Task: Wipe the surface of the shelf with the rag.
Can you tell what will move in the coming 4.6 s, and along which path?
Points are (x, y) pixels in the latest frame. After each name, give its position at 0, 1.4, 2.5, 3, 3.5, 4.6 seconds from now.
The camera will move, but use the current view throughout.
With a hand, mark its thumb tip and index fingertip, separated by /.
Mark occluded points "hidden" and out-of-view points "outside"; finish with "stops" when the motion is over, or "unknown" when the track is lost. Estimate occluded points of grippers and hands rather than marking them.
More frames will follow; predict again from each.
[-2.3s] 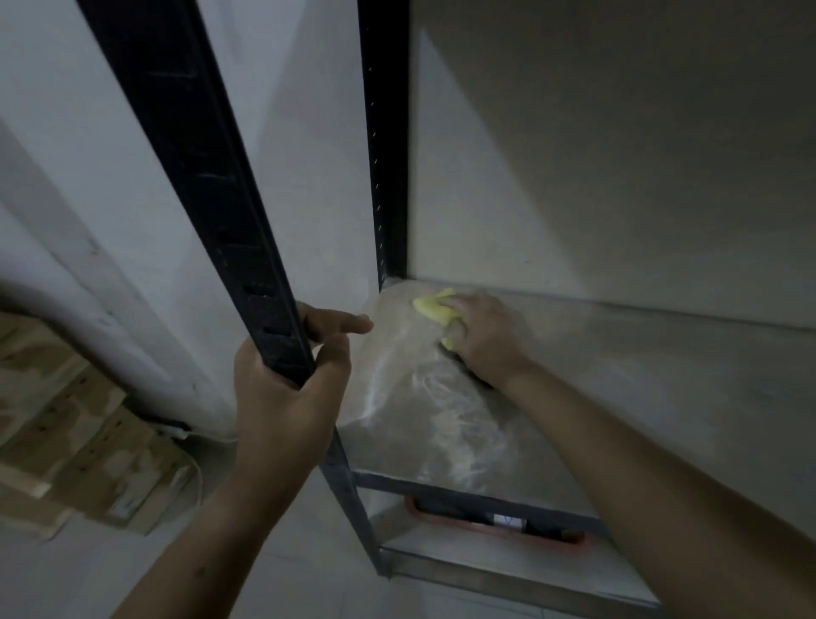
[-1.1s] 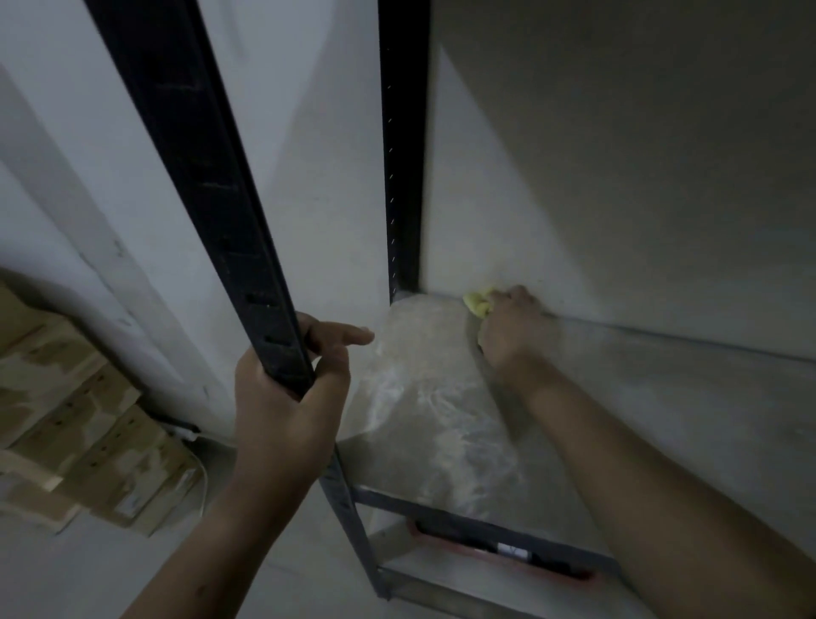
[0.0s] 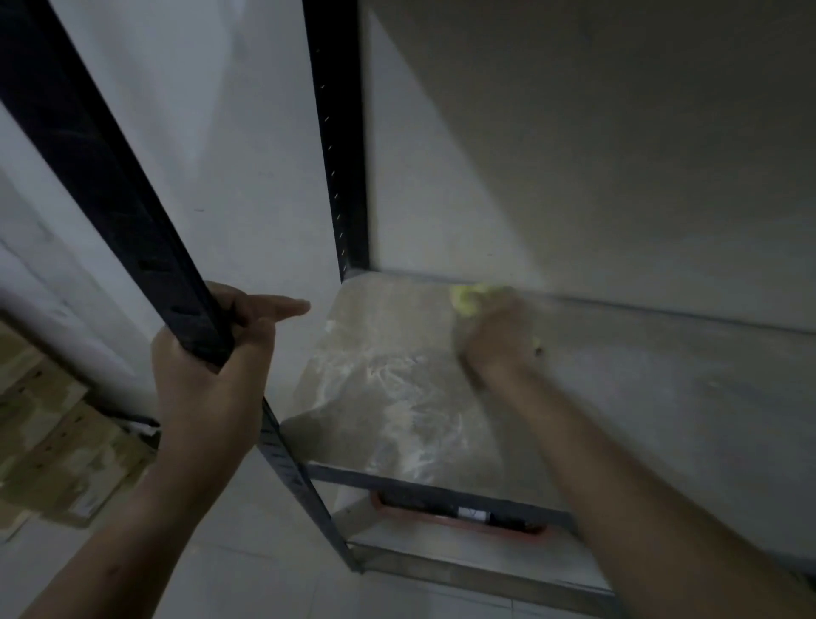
yellow and dark grey rag: (474, 314) (382, 389) (365, 386) (435, 332) (370, 329) (455, 361)
left hand: (260, 319)/(275, 317) (270, 323)/(276, 323) (261, 319)/(263, 327) (266, 318)/(283, 324) (269, 327)/(273, 333) (266, 327)/(268, 334)
right hand: (475, 321)/(476, 315) (393, 369)/(388, 346) (361, 395)/(374, 368) (442, 324)/(447, 308) (380, 320)/(373, 301) (462, 343)/(461, 317)

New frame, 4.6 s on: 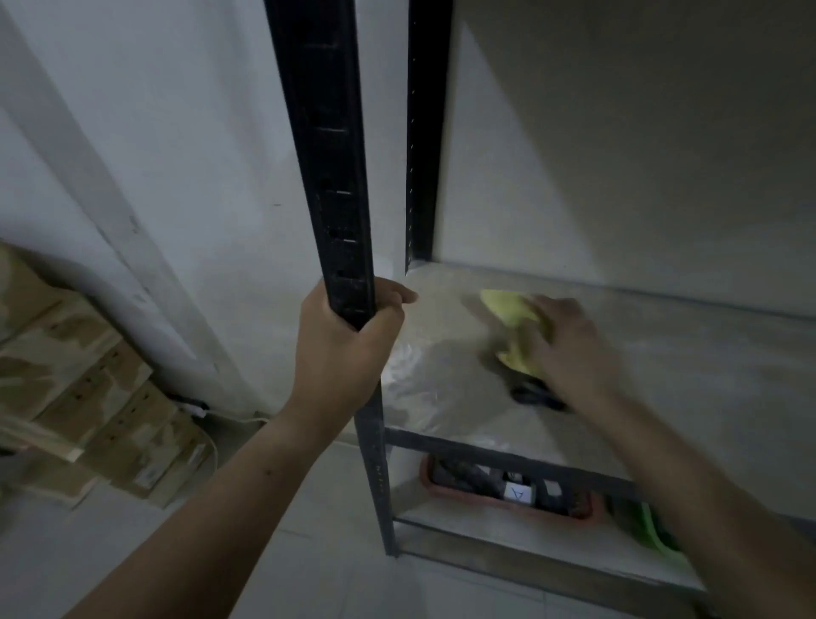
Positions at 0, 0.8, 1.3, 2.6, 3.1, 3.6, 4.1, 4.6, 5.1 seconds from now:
yellow and dark grey rag: (520, 341) (497, 330) (484, 324) (488, 371) (530, 311) (394, 315) (718, 325) (389, 330) (573, 375)
left hand: (387, 293)/(405, 294) (391, 298)/(404, 297) (393, 296)/(406, 299) (391, 295)/(404, 301) (389, 289)/(407, 294) (388, 292)/(414, 287) (383, 291)/(382, 291) (381, 292)/(381, 295) (389, 292)/(401, 292)
right hand: (529, 324)/(526, 301) (372, 359)/(363, 343) (479, 331)/(489, 309) (493, 355)/(481, 330) (531, 299)/(545, 283) (397, 299)/(386, 290) (704, 327)/(732, 320) (404, 356)/(395, 332) (574, 378)/(577, 360)

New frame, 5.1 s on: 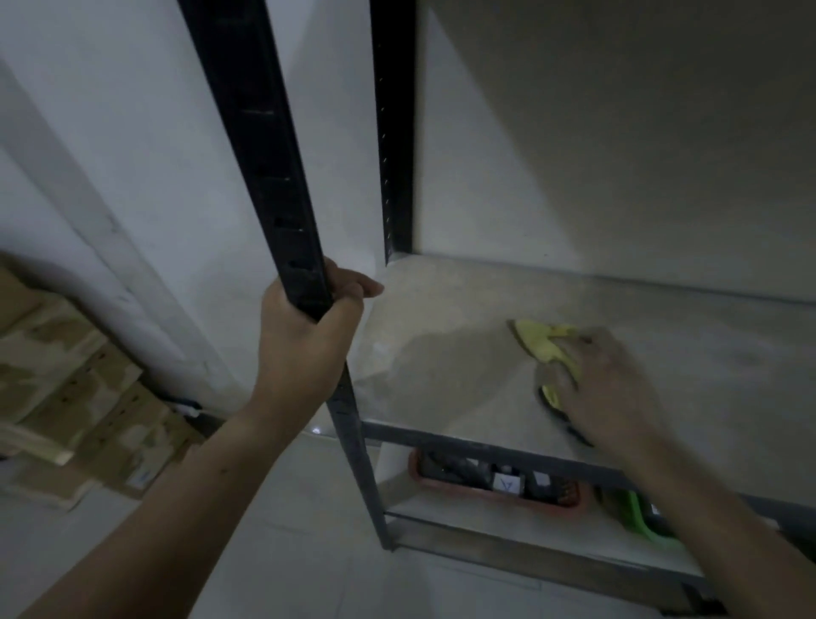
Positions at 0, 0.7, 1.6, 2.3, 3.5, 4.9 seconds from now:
yellow and dark grey rag: (553, 364) (446, 341) (477, 353) (636, 372) (537, 311) (437, 325)
right hand: (553, 366)/(557, 349) (449, 348)/(442, 328) (479, 365)/(491, 333) (639, 357)/(650, 343) (536, 310)/(550, 311) (441, 335)/(444, 313)

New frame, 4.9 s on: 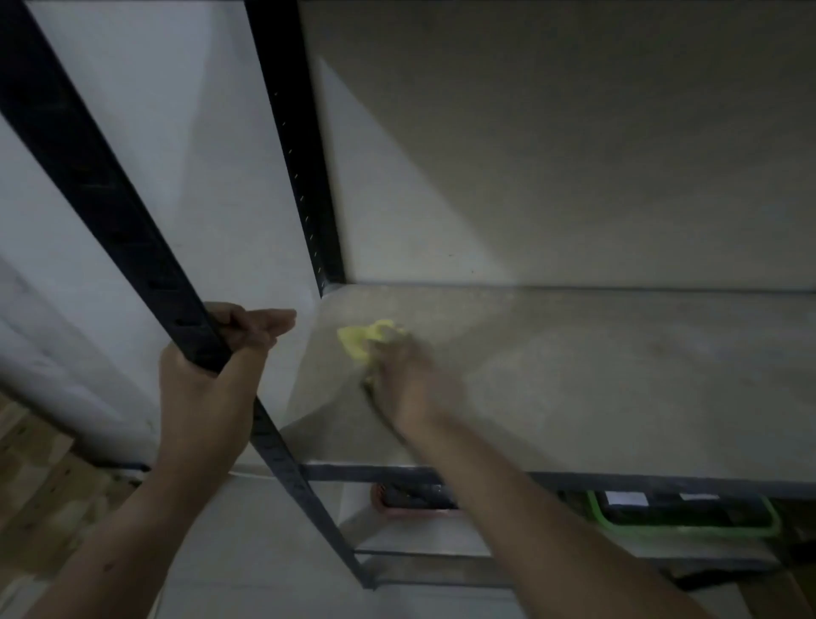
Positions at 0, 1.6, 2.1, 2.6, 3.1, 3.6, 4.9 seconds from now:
yellow and dark grey rag: (371, 354) (496, 324) (514, 318) (530, 313) (314, 347) (464, 297) (493, 369)
left hand: (257, 328)/(260, 330) (265, 329)/(257, 329) (264, 333)/(263, 303) (263, 332)/(264, 332) (262, 329)/(259, 333) (261, 333)/(262, 319) (311, 477)/(265, 417)
right hand: (375, 364)/(379, 341) (484, 314)/(500, 307) (283, 405)/(289, 387) (528, 308)/(539, 303) (298, 331)/(302, 337) (453, 297)/(462, 296) (497, 379)/(494, 357)

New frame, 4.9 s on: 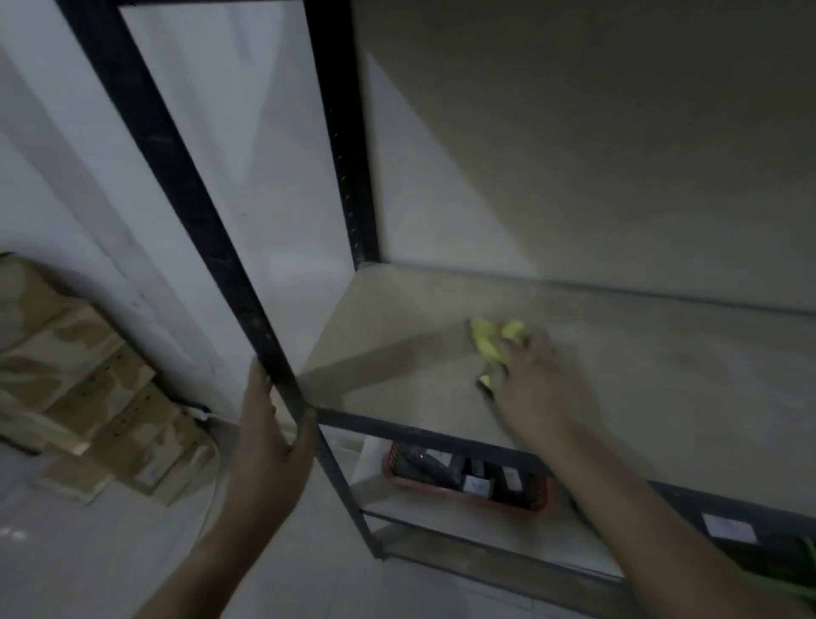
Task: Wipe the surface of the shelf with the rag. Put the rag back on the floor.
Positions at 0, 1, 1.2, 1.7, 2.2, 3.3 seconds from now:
yellow and dark grey rag: (496, 350) outside outside outside outside outside
left hand: (313, 410)/(283, 352) outside outside outside outside outside
right hand: (498, 358)/(501, 340) outside outside outside outside outside

